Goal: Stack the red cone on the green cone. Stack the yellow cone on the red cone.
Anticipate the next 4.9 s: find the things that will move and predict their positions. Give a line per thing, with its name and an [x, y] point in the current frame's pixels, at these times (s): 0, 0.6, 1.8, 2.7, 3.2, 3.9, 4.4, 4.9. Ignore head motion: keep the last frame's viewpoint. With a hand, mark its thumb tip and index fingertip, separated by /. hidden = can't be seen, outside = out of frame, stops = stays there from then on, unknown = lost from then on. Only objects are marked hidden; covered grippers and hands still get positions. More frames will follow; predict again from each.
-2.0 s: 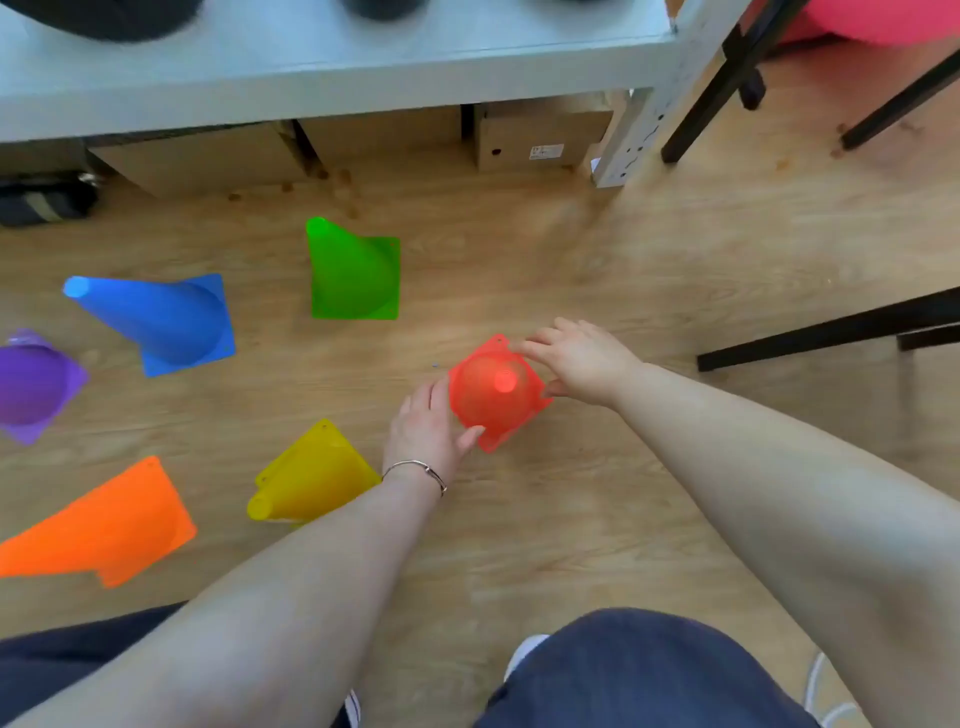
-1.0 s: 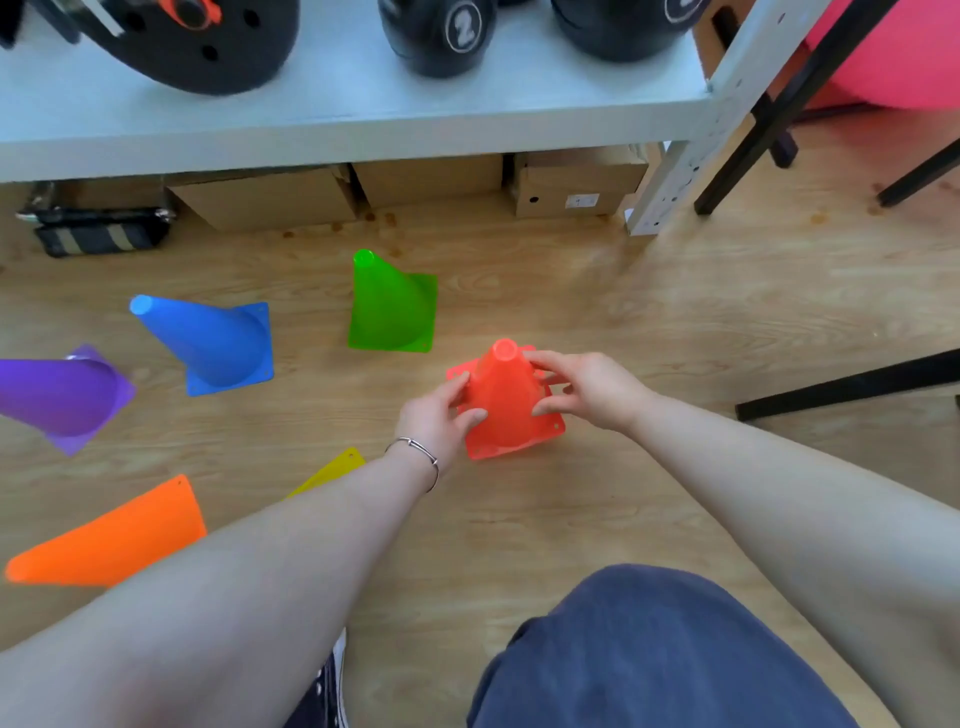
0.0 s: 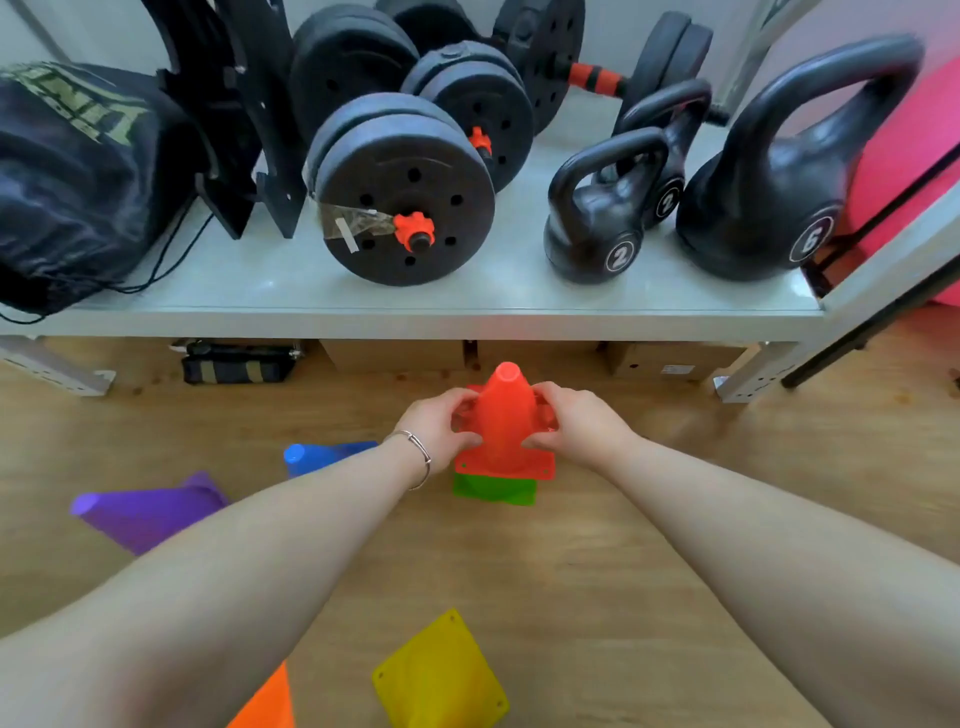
red cone: [506, 423] [497, 449] [556, 512] [559, 537] stops
yellow cone: [439, 683] [439, 683] [439, 683] [439, 683] [439, 683] [405, 633] [502, 473] [561, 478]
left hand: [479, 443]/[480, 398] [471, 464]/[473, 427] [524, 521]/[515, 469] [347, 664]/[298, 600] outside/[387, 684] [403, 678]/[360, 620] [477, 500]/[441, 445] [535, 502]/[517, 456]
right hand: [520, 446]/[532, 395] [511, 465]/[524, 425] [575, 529]/[578, 471] [462, 597]/[429, 515] [477, 693]/[441, 619] [442, 645]/[421, 564] [534, 499]/[525, 414] [576, 498]/[577, 438]

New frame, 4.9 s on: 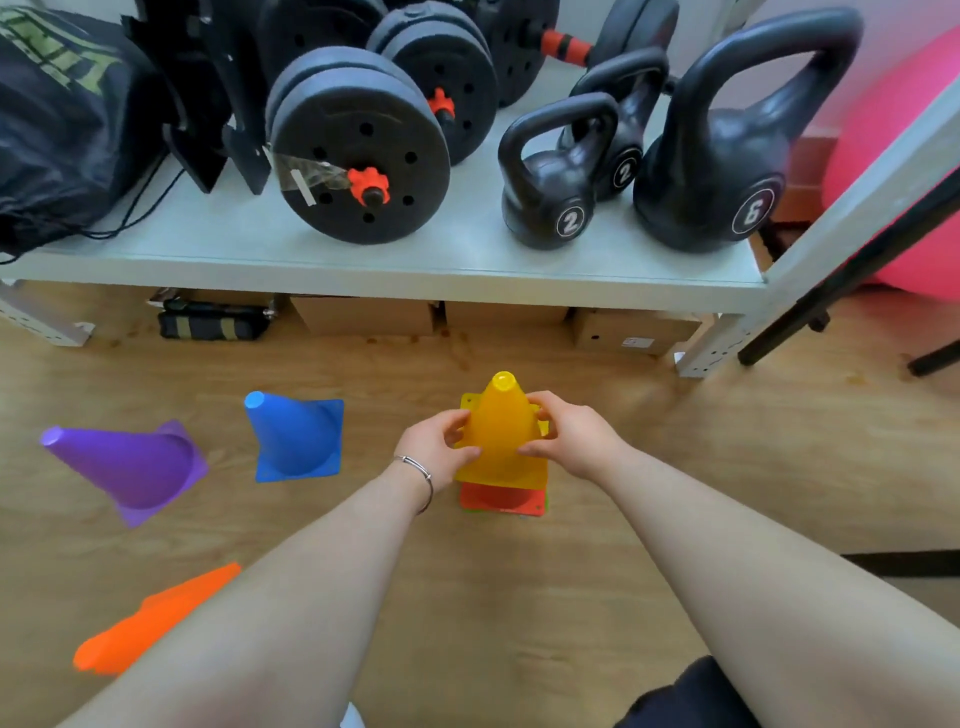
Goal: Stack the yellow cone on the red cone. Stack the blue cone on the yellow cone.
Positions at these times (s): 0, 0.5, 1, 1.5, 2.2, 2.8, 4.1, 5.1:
yellow cone: [502, 431] [502, 459] [503, 461] [488, 461] stops
blue cone: [293, 432] [293, 432] [293, 432] [293, 432] [293, 432] [293, 432] [346, 403] [518, 402]
left hand: [480, 455]/[469, 413] [484, 478]/[478, 438] [489, 479]/[479, 443] [473, 438]/[451, 391] [284, 426]/[224, 367] [251, 457]/[215, 410] [318, 430]/[309, 383] [491, 430]/[488, 374]
right hand: [517, 450]/[524, 397] [516, 481]/[528, 431] [517, 481]/[528, 431] [551, 414]/[553, 366] [403, 382]/[405, 307] [333, 425]/[326, 372] [361, 426]/[370, 362] [539, 429]/[540, 365]

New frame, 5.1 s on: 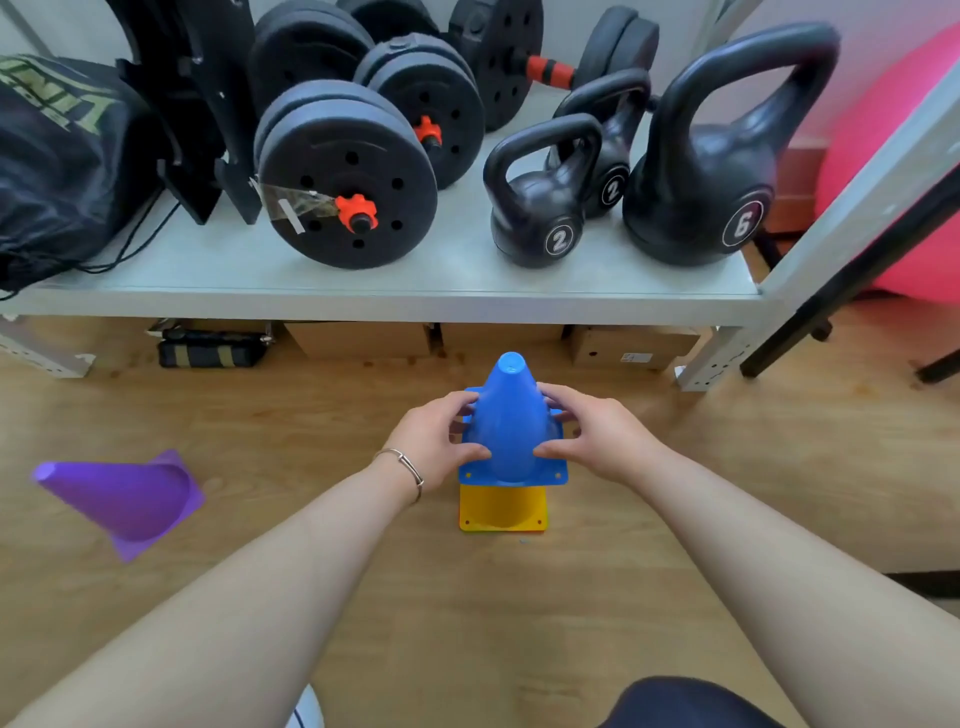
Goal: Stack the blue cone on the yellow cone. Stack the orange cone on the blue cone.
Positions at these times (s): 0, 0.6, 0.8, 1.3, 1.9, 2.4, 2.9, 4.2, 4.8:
blue cone: [511, 423] [503, 478] [502, 483] [503, 481] [490, 505] stops
orange cone: [113, 695] [113, 695] [113, 695] [113, 695] [113, 695] [113, 695] [113, 695] [214, 599] [304, 475]
left hand: [486, 452]/[482, 395] [484, 500]/[480, 452] [483, 503]/[480, 453] [483, 501]/[475, 455] [425, 450]/[399, 400] [259, 519]/[209, 471] [38, 665]/outside [202, 641]/[170, 593] [300, 515]/[271, 458]
right hand: [534, 451]/[534, 384] [523, 503]/[527, 451] [521, 509]/[528, 458] [522, 509]/[528, 453] [516, 421]/[520, 355] [372, 450]/[361, 374] [254, 541]/[226, 471] [242, 617]/[256, 552] [340, 495]/[339, 424]

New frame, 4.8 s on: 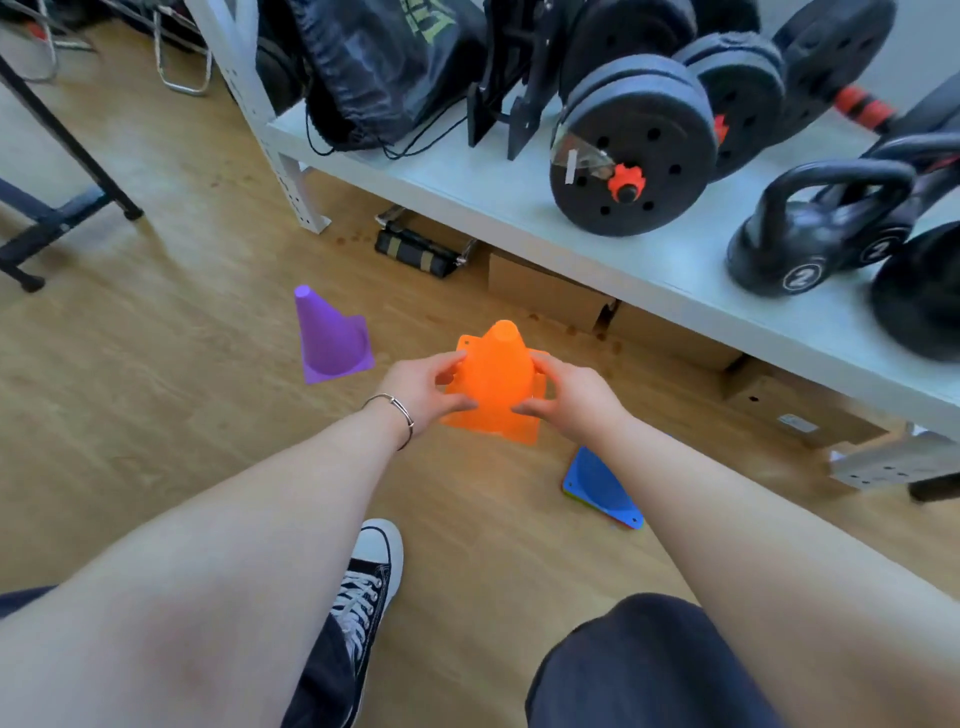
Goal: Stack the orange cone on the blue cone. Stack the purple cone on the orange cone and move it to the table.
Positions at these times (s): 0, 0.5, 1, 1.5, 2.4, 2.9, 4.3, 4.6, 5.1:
orange cone: [497, 380] [653, 393] [656, 450] [641, 467] [622, 468] [624, 456] stops
left hand: [475, 409]/[464, 356] [610, 409]/[605, 351] [624, 462]/[623, 413] [612, 479]/[622, 430] [602, 478]/[606, 434] [596, 403]/[598, 350] [277, 286]/[257, 232] [286, 330]/[273, 282] [313, 364]/[307, 343]
right hand: [511, 408]/[525, 354] [649, 425]/[673, 368] [658, 479]/[684, 431] [643, 497]/[667, 456] [635, 494]/[653, 447] [687, 420]/[719, 371] [420, 296]/[435, 241] [382, 329]/[384, 282] [356, 346]/[350, 314]

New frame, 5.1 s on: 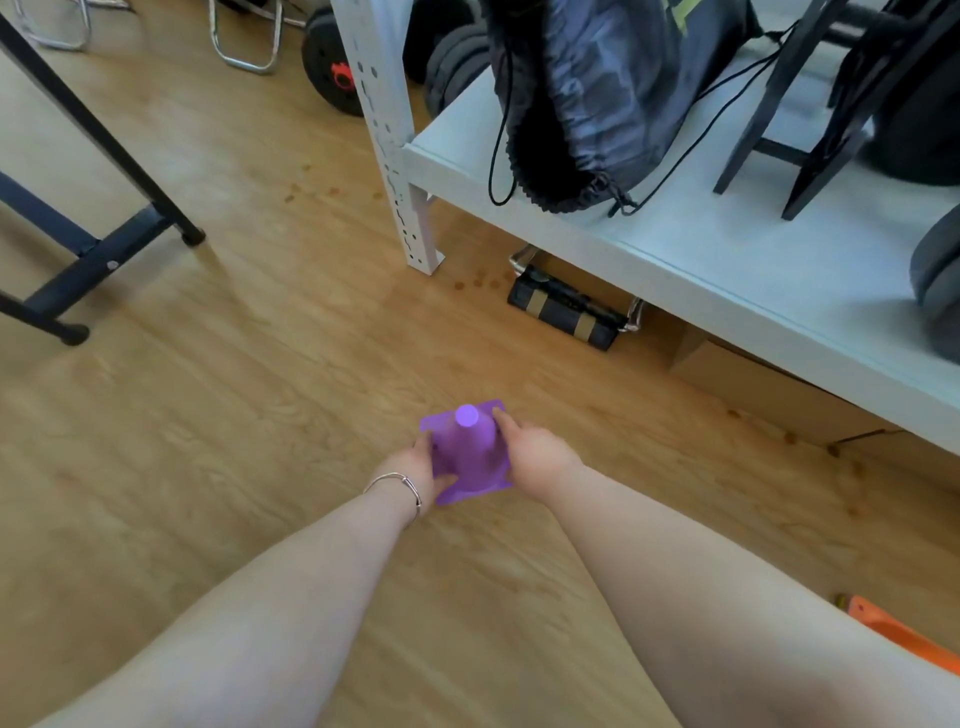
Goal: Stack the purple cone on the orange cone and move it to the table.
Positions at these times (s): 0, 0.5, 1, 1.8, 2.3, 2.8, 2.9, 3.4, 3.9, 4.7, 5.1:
purple cone: [468, 449] [495, 460] [571, 489] outside outside outside outside [939, 709] [912, 693] outside hidden
left hand: [449, 477]/[433, 438] [475, 490]/[457, 432] [548, 530]/[538, 464] outside outside outside outside [859, 699]/[868, 637] [853, 660]/[827, 622] outside unknown
right hand: [513, 462]/[497, 407] [522, 494]/[529, 434] [595, 537]/[606, 459] outside outside outside outside outside outside outside unknown

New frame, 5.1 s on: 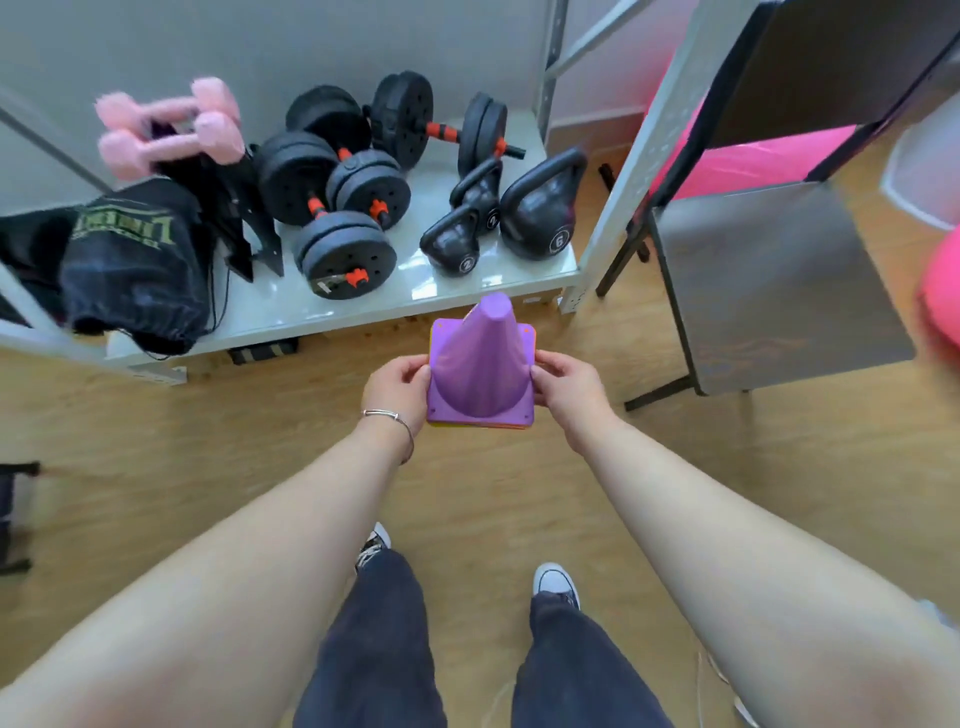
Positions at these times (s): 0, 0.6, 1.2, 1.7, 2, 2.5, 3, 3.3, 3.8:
purple cone: [482, 363] [465, 111] hidden hidden hidden outside outside outside outside
green cone: hidden [511, 418] outside outside outside outside outside outside outside
left hand: [425, 373]/[435, 361] [287, 252]/[359, 114] unknown
right hand: [529, 378]/[522, 362] [674, 196]/[588, 101] unknown

